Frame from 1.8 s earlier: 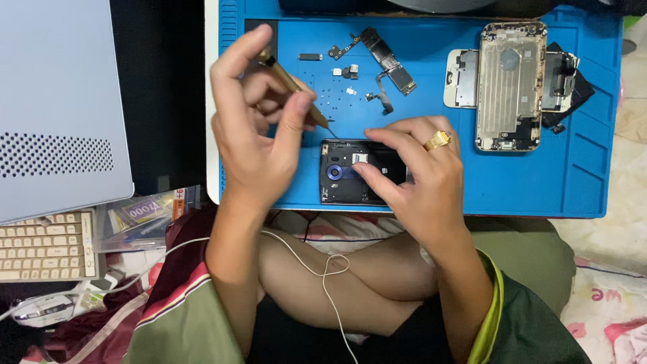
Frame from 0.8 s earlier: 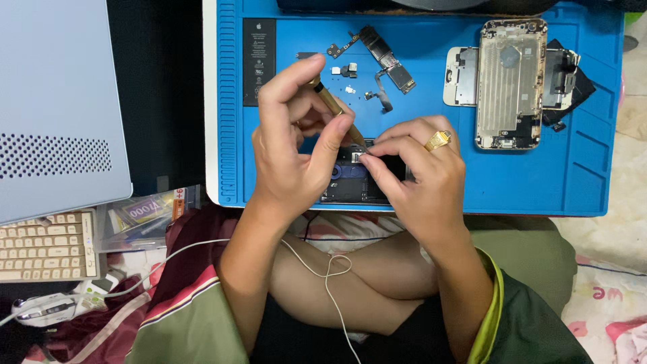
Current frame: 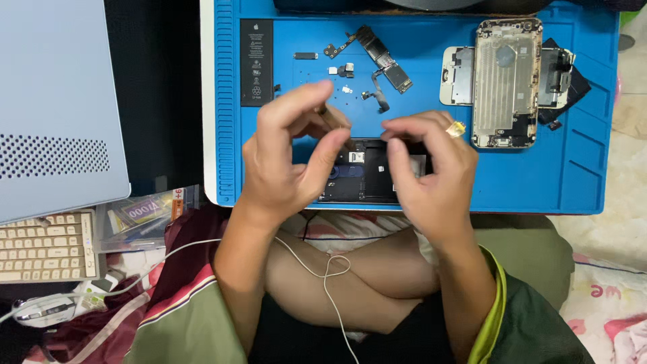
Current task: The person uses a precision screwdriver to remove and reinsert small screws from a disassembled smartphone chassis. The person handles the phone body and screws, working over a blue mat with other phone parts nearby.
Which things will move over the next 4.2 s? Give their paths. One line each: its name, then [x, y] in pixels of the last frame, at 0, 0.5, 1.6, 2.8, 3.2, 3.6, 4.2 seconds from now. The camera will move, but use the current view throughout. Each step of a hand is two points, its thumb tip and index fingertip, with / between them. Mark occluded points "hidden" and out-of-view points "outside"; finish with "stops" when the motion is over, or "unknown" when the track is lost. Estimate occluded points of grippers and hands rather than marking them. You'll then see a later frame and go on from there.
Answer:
gold precision screwdriver: [333, 120] hidden hidden hidden hidden hidden [275, 83]
left hand: [344, 131]/[318, 88] [368, 158]/[363, 139] [382, 171]/[396, 169] [388, 181]/[401, 178] [384, 177]/[399, 177] [385, 178]/[400, 175] [291, 94]/[252, 36]

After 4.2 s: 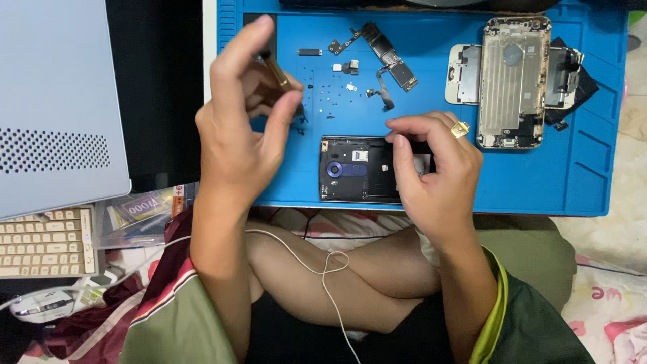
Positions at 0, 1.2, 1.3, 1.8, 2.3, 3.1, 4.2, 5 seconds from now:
gold precision screwdriver: [280, 79] [324, 102] [328, 104] [332, 106] [332, 107] [330, 108] [343, 170] hidden
left hand: [295, 91]/[257, 30] [342, 107]/[291, 43] [347, 110]/[298, 46] [351, 110]/[302, 47] [352, 112]/[305, 51] [352, 119]/[300, 55] [357, 185]/[323, 151] [376, 199]/[377, 183]
right hand: [400, 132]/[392, 129] [354, 158]/[366, 136] [355, 157]/[363, 141] [359, 152]/[371, 154] [361, 152]/[373, 155] [364, 148]/[375, 153] [371, 142]/[384, 151] [373, 141]/[384, 152]

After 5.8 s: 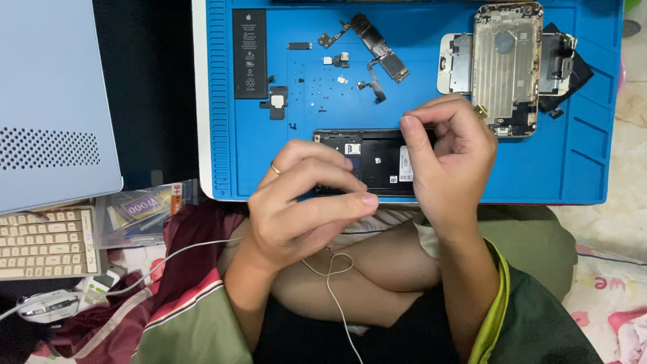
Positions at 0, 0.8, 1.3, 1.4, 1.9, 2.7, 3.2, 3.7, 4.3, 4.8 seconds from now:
gold precision screwdriver: hidden hidden hidden hidden hidden hidden [296, 135] [303, 132] [307, 137] [287, 151]
left hand: [362, 203]/[373, 199] [365, 204]/[376, 195] [376, 207]/[382, 195] [374, 208]/[384, 201] [370, 205]/[381, 203] [369, 208]/[387, 199] [312, 142]/[244, 107] [320, 142]/[261, 108] [325, 148]/[267, 116] [304, 158]/[260, 128]
right hand: [408, 114]/[411, 122] [396, 116]/[403, 126] [394, 119]/[400, 127] [392, 119]/[399, 127] [376, 127]/[385, 134] [369, 129]/[380, 136] [353, 145]/[365, 150] [347, 151]/[361, 152] [345, 153]/[361, 152] [359, 139]/[369, 144]

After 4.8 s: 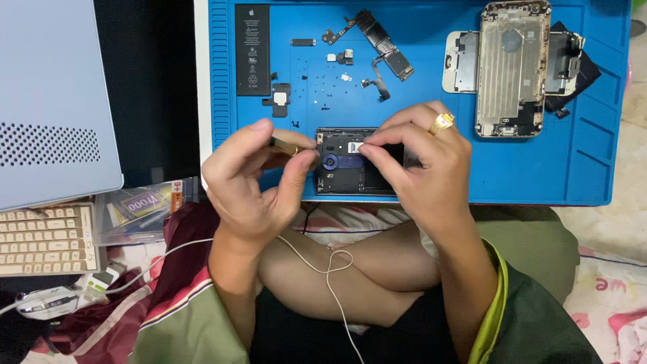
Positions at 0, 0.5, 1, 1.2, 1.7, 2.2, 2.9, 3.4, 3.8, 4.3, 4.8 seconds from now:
gold precision screwdriver: [291, 149] [303, 171] hidden hidden hidden hidden hidden hidden hidden hidden hidden
left hand: [307, 157]/[264, 126] [318, 173]/[289, 157] [328, 182]/[310, 176] [326, 189]/[319, 183] [319, 182]/[318, 183] [337, 200]/[316, 191] [334, 202]/[328, 192] [337, 204]/[323, 197] [331, 201]/[325, 199] [324, 197]/[327, 196] [333, 193]/[340, 182]
right hand: [363, 138]/[373, 143] [371, 134]/[379, 145] [368, 133]/[380, 144] [372, 130]/[383, 141] [380, 129]/[392, 137] [405, 117]/[399, 140] [379, 127]/[393, 131] [378, 128]/[394, 132] [378, 128]/[393, 132] [386, 125]/[395, 132] [402, 120]/[409, 128]

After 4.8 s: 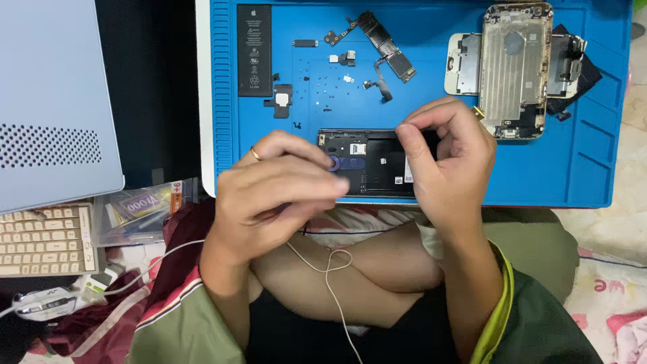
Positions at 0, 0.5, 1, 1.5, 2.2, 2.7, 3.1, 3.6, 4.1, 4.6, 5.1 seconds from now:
gold precision screwdriver: hidden [365, 114] [386, 96] [336, 74] [346, 82] [351, 87] [359, 90] [397, 98] [393, 78] [443, 172] [453, 185]
left hand: [337, 196]/[343, 184] [380, 127]/[375, 75] [393, 112]/[393, 60] [351, 73]/[301, 12] [361, 82]/[314, 19] [364, 90]/[324, 26] [375, 104]/[337, 44] [410, 110]/[401, 62] [408, 94]/[391, 39] [443, 189]/[444, 157] [443, 193]/[449, 171]
right hand: [405, 122]/[412, 129] [417, 114]/[418, 122] [444, 104]/[436, 115] [386, 128]/[396, 133] [382, 130]/[402, 140] [381, 129]/[399, 139] [419, 123]/[439, 126] [461, 106]/[474, 114] [546, 95]/[556, 113] [514, 99]/[536, 113] [428, 123]/[445, 125]

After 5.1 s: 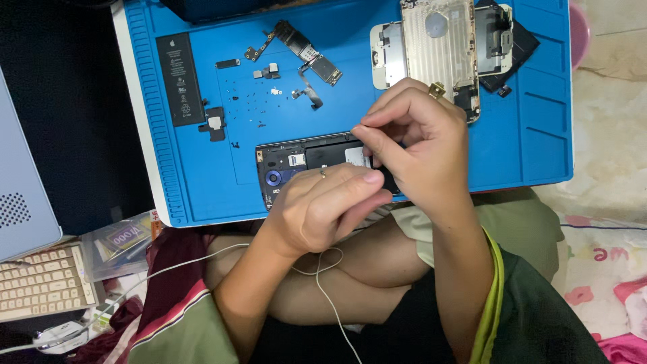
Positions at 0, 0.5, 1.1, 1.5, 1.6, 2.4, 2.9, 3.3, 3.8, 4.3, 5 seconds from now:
gold precision screwdriver: [379, 188] [384, 206] hidden hidden hidden hidden hidden hidden [282, 150] [282, 148] [274, 159]
left hand: [384, 193]/[373, 174] [396, 202]/[407, 206] [387, 221]/[412, 208] [395, 229]/[417, 217] [388, 220]/[421, 215] [402, 232]/[430, 224] [380, 213]/[425, 218] [355, 184]/[355, 174] [302, 154]/[250, 116] [301, 153]/[249, 118] [299, 163]/[235, 131]
right hand: [354, 126]/[368, 126] [351, 124]/[365, 127] [349, 123]/[366, 131] [342, 124]/[366, 131] [342, 125]/[361, 131] [339, 130]/[352, 135] [332, 140]/[347, 139] [338, 138]/[349, 139] [336, 140]/[346, 142] [333, 141]/[347, 142] [367, 150]/[365, 131]

